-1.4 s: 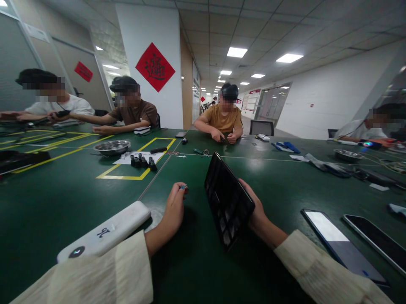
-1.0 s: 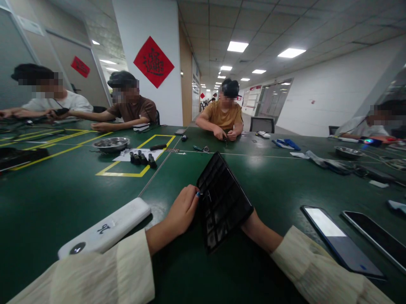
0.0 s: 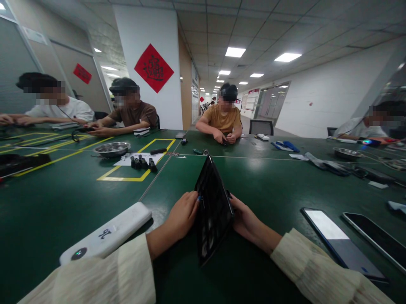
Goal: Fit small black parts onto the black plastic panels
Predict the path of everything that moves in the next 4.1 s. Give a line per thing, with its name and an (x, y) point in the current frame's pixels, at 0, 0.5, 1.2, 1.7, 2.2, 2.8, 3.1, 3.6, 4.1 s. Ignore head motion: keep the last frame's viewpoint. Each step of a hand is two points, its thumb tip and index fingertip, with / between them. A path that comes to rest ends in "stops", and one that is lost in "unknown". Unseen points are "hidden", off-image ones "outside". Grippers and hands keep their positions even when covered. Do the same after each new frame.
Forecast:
black plastic panel: (213, 208) (208, 210) (203, 209) stops
left hand: (200, 199)/(201, 204) (200, 197)/(203, 206) (200, 199)/(203, 210) (200, 197)/(201, 212) (199, 199)/(198, 215) (200, 200)/(201, 207) (200, 200)/(201, 204) (201, 198)/(202, 208) (200, 199)/(201, 210)

